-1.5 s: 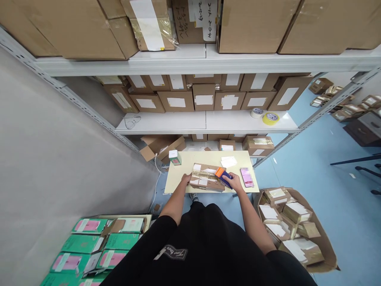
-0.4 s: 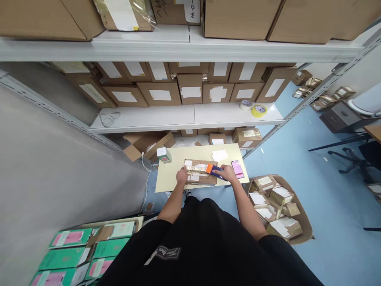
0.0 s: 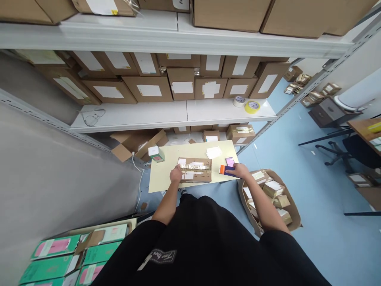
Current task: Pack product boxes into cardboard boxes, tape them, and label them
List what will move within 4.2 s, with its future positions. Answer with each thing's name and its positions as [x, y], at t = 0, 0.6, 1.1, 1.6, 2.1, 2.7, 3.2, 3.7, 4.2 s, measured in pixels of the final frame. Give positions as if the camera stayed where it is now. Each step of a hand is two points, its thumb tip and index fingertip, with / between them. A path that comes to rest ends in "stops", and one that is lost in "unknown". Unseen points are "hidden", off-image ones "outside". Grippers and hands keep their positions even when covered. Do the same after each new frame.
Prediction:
brown cardboard shipping box: [195, 170] [194, 169] [192, 172] [185, 170] [186, 169] [188, 166] [186, 165] [191, 163] [193, 166]
orange and blue tape dispenser: [226, 170] [216, 167] [217, 172] [216, 167] [219, 170] stops
left hand: [179, 165]/[179, 169] [179, 165]/[179, 169] [176, 168]/[176, 172] [169, 168]/[170, 173] [174, 168]/[172, 171] unknown
right hand: [227, 171]/[234, 171] [214, 167]/[219, 166] [214, 172]/[218, 172] [215, 168]/[215, 169] [198, 165]/[201, 166] [207, 158]/[206, 157] unknown

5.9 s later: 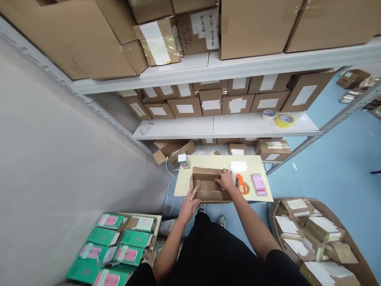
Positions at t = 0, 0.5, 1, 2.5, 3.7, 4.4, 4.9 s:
brown cardboard shipping box: [210, 186] [196, 213] outside outside outside outside [199, 188]
handful of white packing paper: hidden hidden hidden outside outside [166, 254] [201, 188]
left hand: [199, 203]/[202, 204] [192, 221]/[196, 219] outside outside outside outside/[165, 281] [196, 201]/[198, 199]
right hand: [217, 179]/[216, 173] [207, 186]/[210, 188] [150, 255]/[147, 244] outside outside [174, 230]/[164, 218] [215, 179]/[214, 167]

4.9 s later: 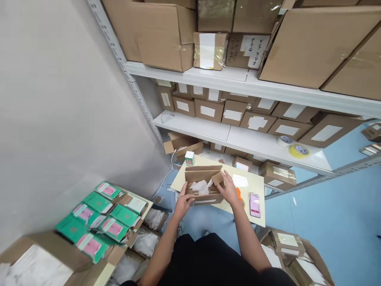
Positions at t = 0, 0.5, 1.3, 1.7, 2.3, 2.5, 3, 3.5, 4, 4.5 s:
brown cardboard shipping box: [204, 185] [201, 166] [195, 167] [195, 167] [195, 167] [195, 167] [201, 166] [205, 170] [207, 166] [210, 168]
green and white product box: [190, 158] [190, 158] [186, 158] [184, 155] [195, 169] [207, 172] [209, 174] [211, 177] stops
handful of white packing paper: [200, 188] [204, 170] [206, 170] [206, 170] [206, 170] [206, 170] [206, 170] [206, 170] [206, 170] [210, 170]
left hand: [192, 198]/[195, 196] [198, 182]/[201, 176] [182, 160]/[186, 151] [176, 156]/[178, 148] [182, 174]/[185, 164] [193, 176]/[196, 165] [199, 172]/[204, 161] [201, 172]/[204, 161] [199, 184]/[201, 173] [201, 183]/[203, 183]
right hand: [217, 183]/[220, 172] [203, 168]/[207, 159] [181, 163]/[185, 156] [189, 155]/[194, 156] [201, 167]/[206, 166] [212, 172]/[218, 170] [215, 180]/[221, 176] [205, 191]/[214, 181] [207, 189]/[214, 181] [214, 191]/[218, 179]

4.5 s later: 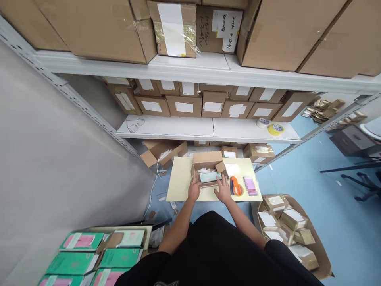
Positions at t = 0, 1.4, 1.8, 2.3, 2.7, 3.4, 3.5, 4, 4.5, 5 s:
brown cardboard shipping box: [209, 171] outside outside outside outside hidden hidden hidden outside [225, 209]
green and white product box: [210, 177] outside outside outside outside outside outside outside outside [220, 205]
handful of white packing paper: [205, 171] outside outside outside outside outside outside outside outside [212, 204]
strip of white packing paper: hidden hidden hidden hidden outside outside outside outside outside [218, 203]
left hand: [201, 186]/[203, 186] outside outside outside outside outside outside outside outside [210, 227]/[212, 225]
right hand: [216, 189]/[216, 176] outside outside outside outside outside outside outside [189, 273]/[178, 267] [238, 188]/[233, 178]

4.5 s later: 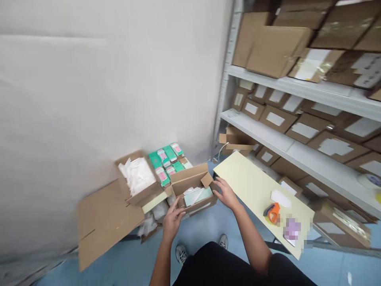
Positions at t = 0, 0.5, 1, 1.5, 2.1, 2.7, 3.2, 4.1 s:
brown cardboard shipping box: [193, 191] [252, 184] [256, 173] [251, 173] [253, 169] [252, 173] stops
orange and blue tape dispenser: [273, 213] [273, 213] [273, 213] [273, 213] [273, 213] [273, 213] [271, 205] [279, 209]
green and white product box: [198, 196] [254, 189] [257, 175] [253, 167] [253, 167] hidden hidden hidden
handful of white packing paper: [189, 191] [249, 180] [254, 167] [251, 165] [251, 165] hidden hidden hidden
strip of white packing paper: [197, 195] [252, 188] [257, 176] [254, 170] [254, 170] hidden hidden hidden
left hand: [183, 211]/[186, 210] [237, 192]/[239, 193] [242, 174]/[243, 176] [238, 170]/[240, 165] [240, 160]/[241, 157] [243, 172]/[248, 165] [241, 173]/[246, 165] [241, 175]/[244, 167]
right hand: [214, 190]/[212, 182] [279, 193]/[281, 184] [275, 187]/[278, 180] [260, 193]/[267, 188] [260, 183]/[264, 183] [248, 191]/[254, 185] [271, 203]/[276, 202] [278, 201]/[277, 201]

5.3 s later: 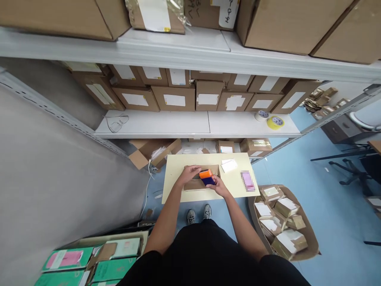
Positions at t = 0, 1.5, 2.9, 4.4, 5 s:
orange and blue tape dispenser: [207, 177] [212, 177] [206, 176] [233, 176] [233, 176]
left hand: [202, 169]/[203, 168] [177, 173]/[174, 176] [192, 193]/[192, 167] [190, 188]/[191, 168] [199, 192]/[202, 168]
right hand: [206, 185]/[209, 181] [211, 176]/[218, 178] [204, 176]/[212, 175] [233, 176]/[239, 176] [232, 175]/[239, 175]

